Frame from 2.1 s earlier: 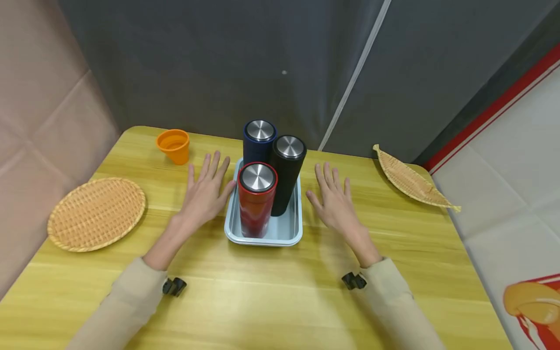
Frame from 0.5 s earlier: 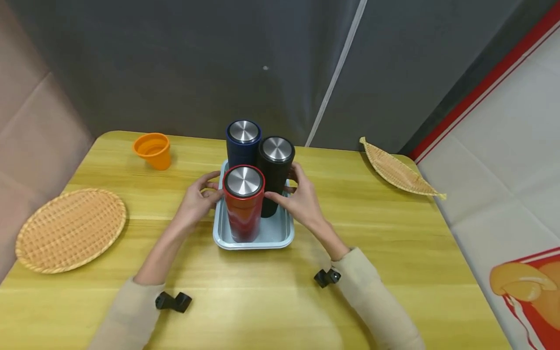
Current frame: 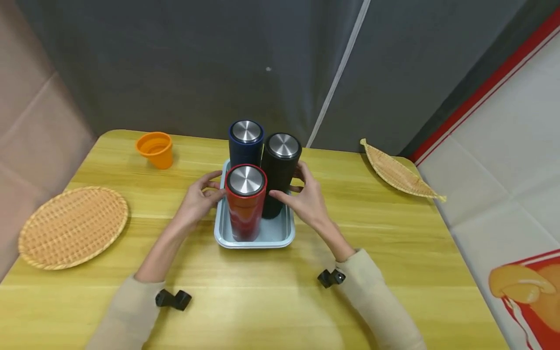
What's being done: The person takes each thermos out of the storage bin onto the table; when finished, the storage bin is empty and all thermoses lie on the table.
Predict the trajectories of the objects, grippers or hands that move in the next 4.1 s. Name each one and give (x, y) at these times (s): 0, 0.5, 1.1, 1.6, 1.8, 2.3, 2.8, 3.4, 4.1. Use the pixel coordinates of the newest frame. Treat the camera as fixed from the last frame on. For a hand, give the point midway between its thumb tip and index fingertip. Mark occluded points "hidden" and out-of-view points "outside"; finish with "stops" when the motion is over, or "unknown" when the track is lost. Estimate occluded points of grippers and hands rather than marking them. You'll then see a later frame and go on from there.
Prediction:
black thermos: (279, 176) (289, 160) (315, 146) (327, 161) (322, 167) (318, 169) stops
right hand: (278, 177) (289, 162) (317, 149) (330, 163) (326, 167) (320, 170) (318, 169) (320, 174) (306, 195)

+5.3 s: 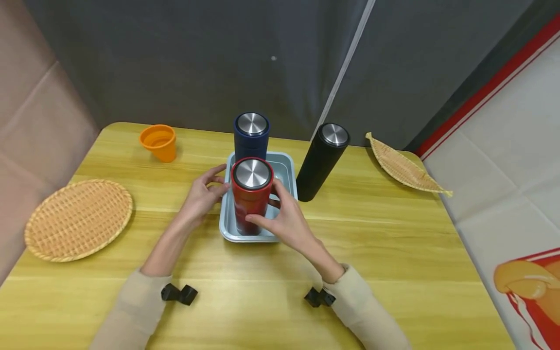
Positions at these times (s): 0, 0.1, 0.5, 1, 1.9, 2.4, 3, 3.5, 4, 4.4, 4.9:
red thermos: (251, 196) (251, 197) (252, 195) (257, 182) (321, 162) (352, 173) (358, 174) (352, 168) stops
right hand: (252, 197) (251, 198) (253, 195) (259, 181) (324, 162) (356, 169) (363, 170) (356, 164) (354, 162) (353, 162) (359, 170)

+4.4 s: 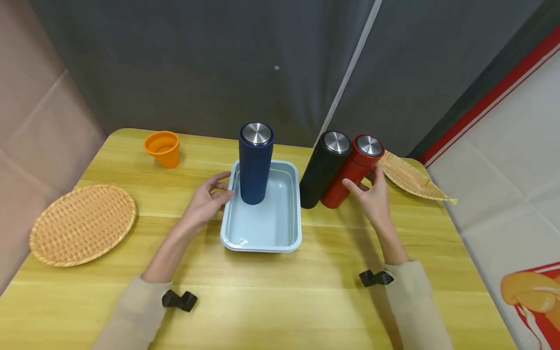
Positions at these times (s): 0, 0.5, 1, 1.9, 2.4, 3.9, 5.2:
navy blue thermos: (255, 163) (255, 163) (255, 163) (255, 163) (255, 163) (274, 173) (360, 186)
right hand: (355, 169) (362, 177) (357, 193) (271, 168) (255, 159) (275, 170) (365, 185)

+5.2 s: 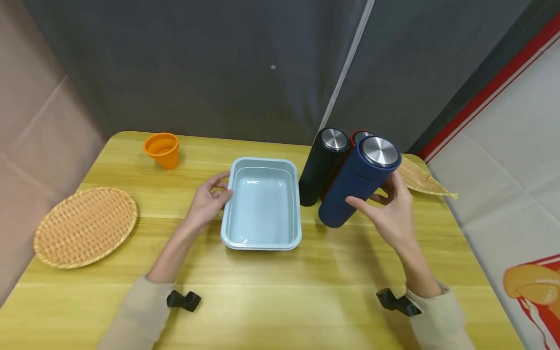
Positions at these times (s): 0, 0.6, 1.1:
navy blue thermos: (358, 182) (387, 180) (382, 169)
right hand: (363, 181) (392, 177) (387, 166)

